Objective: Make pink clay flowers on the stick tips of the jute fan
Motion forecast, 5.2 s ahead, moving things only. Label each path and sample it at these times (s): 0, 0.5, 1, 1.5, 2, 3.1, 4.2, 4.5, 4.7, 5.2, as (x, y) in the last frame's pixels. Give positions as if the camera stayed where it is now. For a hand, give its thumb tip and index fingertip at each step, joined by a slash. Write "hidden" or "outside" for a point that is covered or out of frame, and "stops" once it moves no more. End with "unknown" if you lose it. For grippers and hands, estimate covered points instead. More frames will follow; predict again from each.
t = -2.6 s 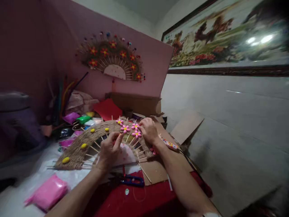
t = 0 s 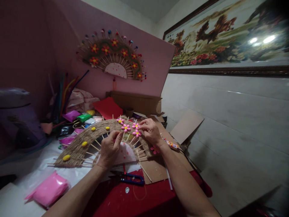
thin wooden stick: hidden hidden hidden hidden hidden (158, 118) (150, 120) stops
right hand: (143, 129)/(137, 130) (142, 131)/(135, 131) (142, 130)/(135, 131) (140, 131)/(134, 132) (141, 130)/(136, 132) (161, 120)/(155, 119) (154, 124)/(148, 122) stops

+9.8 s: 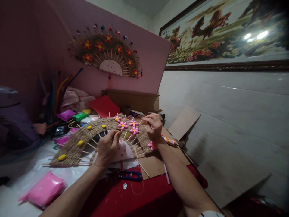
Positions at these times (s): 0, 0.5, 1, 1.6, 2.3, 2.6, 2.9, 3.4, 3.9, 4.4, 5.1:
thin wooden stick: (143, 118) (142, 118) (143, 118) (152, 113) (146, 119) (144, 119) (144, 120) (143, 120) hidden hidden hidden
small yellow clay piece: (119, 133) (118, 134) hidden hidden hidden hidden hidden (121, 130) hidden hidden (108, 123)
left hand: (120, 133)/(121, 136) (122, 134)/(119, 135) (121, 134)/(121, 132) (121, 133)/(120, 132) (123, 134)/(123, 135) (122, 134)/(121, 134) (121, 134)/(122, 133) (121, 133)/(122, 132) (114, 129)/(115, 128) (112, 127)/(112, 129) (108, 124)/(108, 123)
right hand: (149, 122)/(142, 121) (148, 122)/(142, 121) (148, 122)/(142, 121) (152, 116)/(153, 112) (147, 119)/(146, 125) (146, 120)/(144, 121) (147, 120)/(145, 122) (146, 120)/(143, 122) (144, 122)/(142, 122) stops

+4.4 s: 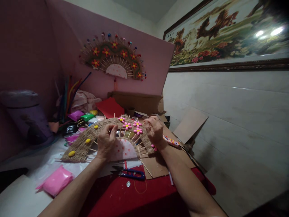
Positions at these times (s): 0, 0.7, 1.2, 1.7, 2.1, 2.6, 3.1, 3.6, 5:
small yellow clay piece: hidden (113, 123) hidden hidden hidden (117, 124) (116, 116) hidden hidden
left hand: (117, 126)/(117, 129) (114, 123)/(113, 122) (119, 127)/(118, 125) (123, 129)/(122, 126) (121, 129)/(123, 126) (118, 125)/(117, 122) (119, 118)/(116, 117) (118, 119)/(118, 118) (131, 126)/(134, 128)
right hand: (146, 122)/(144, 124) (146, 123)/(144, 124) (145, 123)/(143, 125) (145, 124)/(143, 125) (144, 124)/(143, 125) (145, 123)/(144, 125) (145, 123)/(144, 125) (145, 123)/(144, 125) (139, 126)/(137, 126)

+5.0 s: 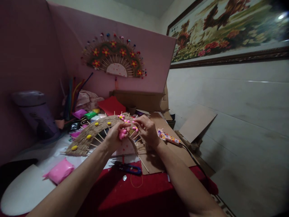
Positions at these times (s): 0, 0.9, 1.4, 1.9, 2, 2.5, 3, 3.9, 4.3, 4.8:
pink clay lump: (123, 133) (125, 128) (127, 127) (126, 130) (125, 129) (126, 130) (127, 128) (127, 134) (124, 137) (119, 131)
left hand: (128, 123)/(130, 125) (126, 129)/(126, 122) (127, 129)/(126, 123) (126, 127)/(125, 123) (125, 126)/(124, 124) (127, 127)/(125, 128) (126, 128)/(124, 125) (128, 128)/(128, 129) (129, 130)/(126, 129) (123, 123)/(123, 127)
right hand: (135, 123)/(133, 123) (138, 119)/(136, 120) (128, 130)/(129, 128) (127, 131)/(128, 131) (128, 131)/(128, 130) (127, 132)/(126, 129) (129, 129)/(128, 126) (129, 132)/(127, 132) (129, 133)/(127, 133) (132, 125)/(132, 126)

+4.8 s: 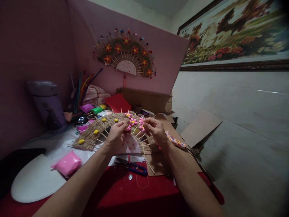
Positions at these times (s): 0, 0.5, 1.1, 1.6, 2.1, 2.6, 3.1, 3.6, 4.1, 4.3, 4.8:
pink clay lump: (128, 128) (128, 138) stops
small pink clay piece: (143, 124) (136, 128) (136, 127) stops
left hand: (132, 121)/(131, 125) (136, 125)/(135, 131) (137, 125)/(133, 132) (137, 125)/(135, 133) (137, 124)/(135, 132) (137, 125)/(136, 131) (138, 126)/(134, 132) (135, 123)/(135, 130) (137, 126)/(135, 132) stops
right hand: (141, 124)/(141, 125) (135, 131)/(134, 124) (136, 130)/(135, 128) (137, 129)/(135, 128) stops

